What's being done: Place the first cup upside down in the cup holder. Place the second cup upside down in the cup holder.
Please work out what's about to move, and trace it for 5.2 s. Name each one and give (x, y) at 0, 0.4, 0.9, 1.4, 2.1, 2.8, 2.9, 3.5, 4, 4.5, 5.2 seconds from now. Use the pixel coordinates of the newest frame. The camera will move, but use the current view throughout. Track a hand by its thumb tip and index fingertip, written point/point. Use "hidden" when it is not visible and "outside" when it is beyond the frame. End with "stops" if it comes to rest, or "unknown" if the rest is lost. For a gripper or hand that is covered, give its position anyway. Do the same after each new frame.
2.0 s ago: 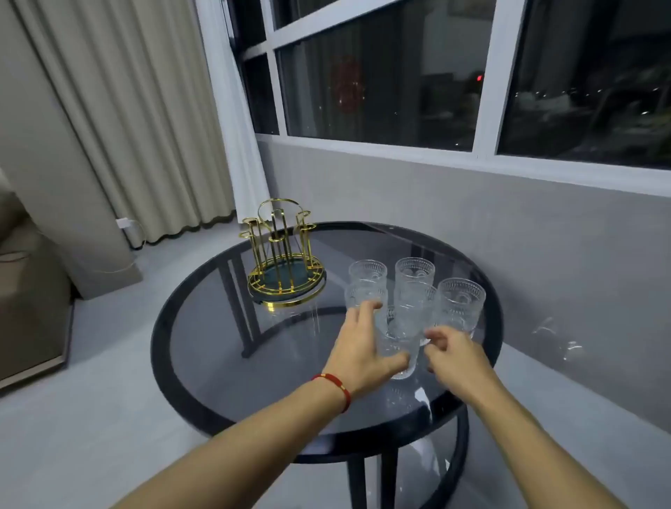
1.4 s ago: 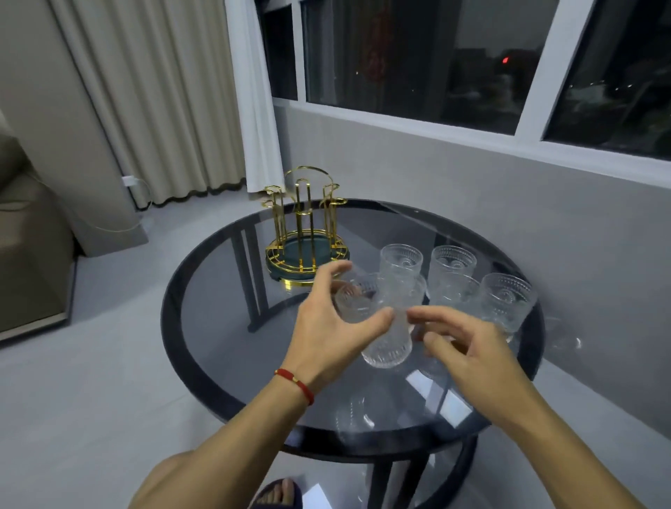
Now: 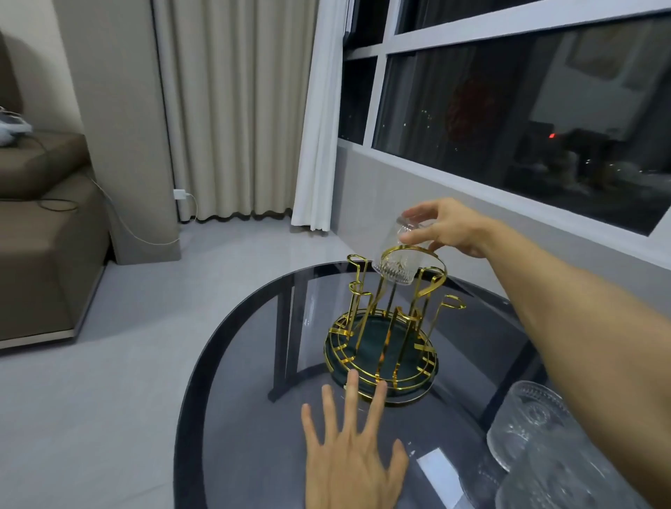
clear textured glass cup: (402, 254) (389, 275) stops
clear textured glass cup: (550, 477) (550, 477) (550, 477) (550, 477) outside (442, 426) (451, 421) (449, 211) (355, 236) (353, 274) (353, 282)
left hand: (412, 463)/(389, 396) (406, 484)/(380, 411) (396, 433)/(380, 372) outside/(516, 439) outside/(526, 444) (453, 426)/(403, 388) (452, 419)/(408, 383) (401, 441)/(383, 371) (402, 446)/(381, 370) (400, 445)/(381, 371) (395, 441)/(381, 374)
right hand: (402, 240)/(402, 217) (382, 268)/(374, 245) (445, 235)/(437, 232) (631, 445)/(609, 413) (637, 493)/(616, 461) (484, 428)/(451, 415) (498, 422)/(463, 405) (494, 178)/(493, 166) (350, 195)/(361, 187) (338, 246)/(347, 230) (432, 259)/(418, 252)

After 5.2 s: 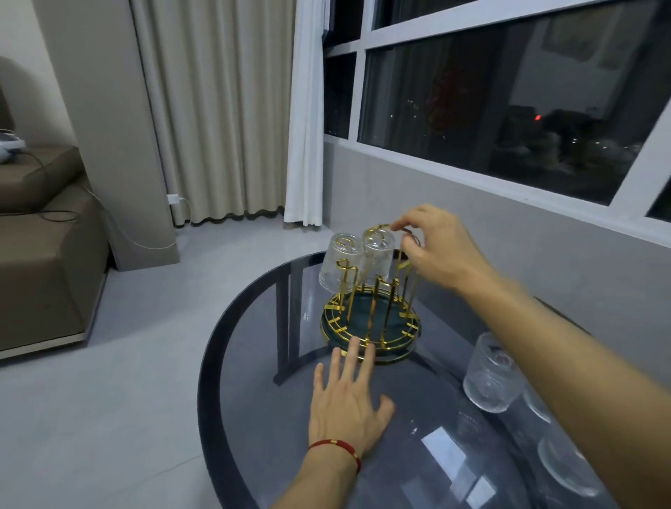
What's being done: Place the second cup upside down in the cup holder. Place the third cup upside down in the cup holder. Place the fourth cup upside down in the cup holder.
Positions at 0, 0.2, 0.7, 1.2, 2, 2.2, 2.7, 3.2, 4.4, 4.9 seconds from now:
clear textured glass cup: (494, 374) (494, 374) (494, 374) (500, 376) (455, 362) (485, 325) (458, 236) (421, 251) (418, 270) (418, 270)
left hand: (386, 393)/(371, 340) (384, 390)/(371, 342) (504, 428)/(469, 355) (536, 386)/(472, 327) (463, 347)/(421, 333) (422, 344)/(401, 328) (411, 384)/(393, 339) (405, 383)/(393, 340) (417, 398)/(409, 349) (641, 505)/(562, 384)
right hand: (405, 235)/(394, 230) (485, 312)/(464, 303) (642, 448)/(612, 427) (588, 450)/(563, 416) (487, 365)/(467, 357) (513, 323)/(523, 308) (460, 221)/(483, 201) (420, 243)/(431, 216) (527, 335)/(514, 303) (644, 459)/(619, 424)

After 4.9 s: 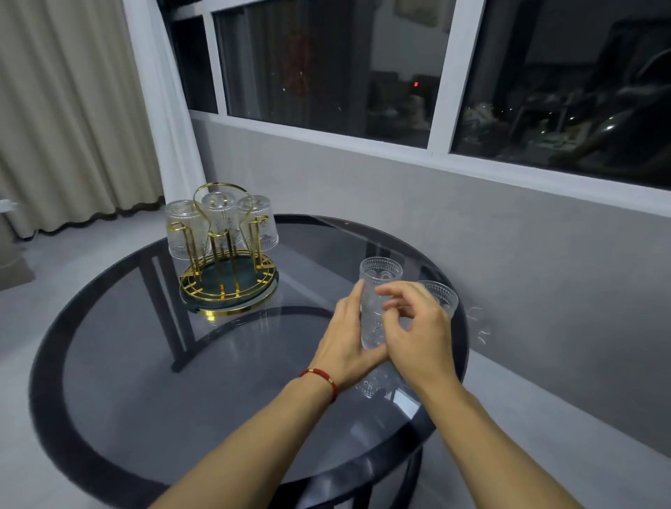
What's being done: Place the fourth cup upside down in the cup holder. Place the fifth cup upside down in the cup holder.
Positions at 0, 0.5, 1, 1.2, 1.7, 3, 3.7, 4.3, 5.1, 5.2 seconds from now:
clear textured glass cup: (375, 327) (356, 317) (277, 294) (274, 286) (215, 223) (188, 250) stops
clear textured glass cup: (439, 302) (439, 302) (439, 302) (439, 302) (439, 302) (439, 302) (431, 314) (340, 306) (288, 215) (280, 210)
left hand: (398, 343)/(361, 282) (380, 329)/(348, 283) (287, 288)/(254, 282) (231, 276)/(246, 287) (240, 323)/(228, 291) (240, 332)/(229, 294) (334, 326)/(329, 298) (351, 306)/(315, 266) (258, 323)/(240, 287) (257, 324)/(240, 288)
right hand: (394, 312)/(376, 293) (382, 313)/(366, 289) (294, 291)/(302, 285) (279, 286)/(291, 277) (212, 221)/(243, 181) (229, 263)/(220, 241) (405, 319)/(448, 304) (324, 335)/(339, 282) (280, 204)/(313, 187) (269, 199)/(300, 176)

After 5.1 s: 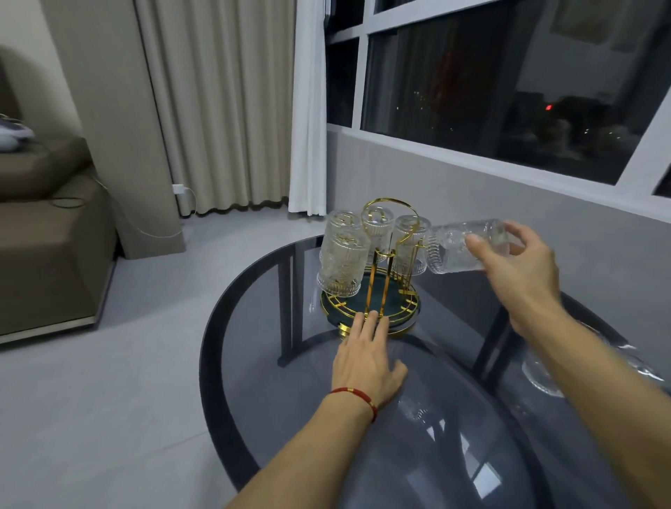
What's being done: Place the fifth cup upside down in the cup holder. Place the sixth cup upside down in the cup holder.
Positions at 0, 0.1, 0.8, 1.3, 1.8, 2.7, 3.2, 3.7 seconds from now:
clear textured glass cup: (468, 247) (459, 238) (414, 268) (420, 273) stops
clear textured glass cup: (547, 369) (547, 369) (547, 369) (547, 369) (561, 352) (431, 319) (408, 258) (380, 268)
left hand: (400, 357)/(385, 311) (399, 357)/(383, 312) (395, 344)/(381, 313) (437, 357)/(437, 323) (460, 379)/(463, 336) (411, 304)/(421, 319) (376, 361)/(364, 320) (379, 366)/(367, 333)
right hand: (466, 233)/(501, 218) (454, 225)/(487, 203) (402, 258)/(412, 232) (526, 374)/(547, 325) (533, 359)/(607, 355) (449, 330)/(459, 304) (405, 251)/(430, 212) (370, 244)/(372, 223)

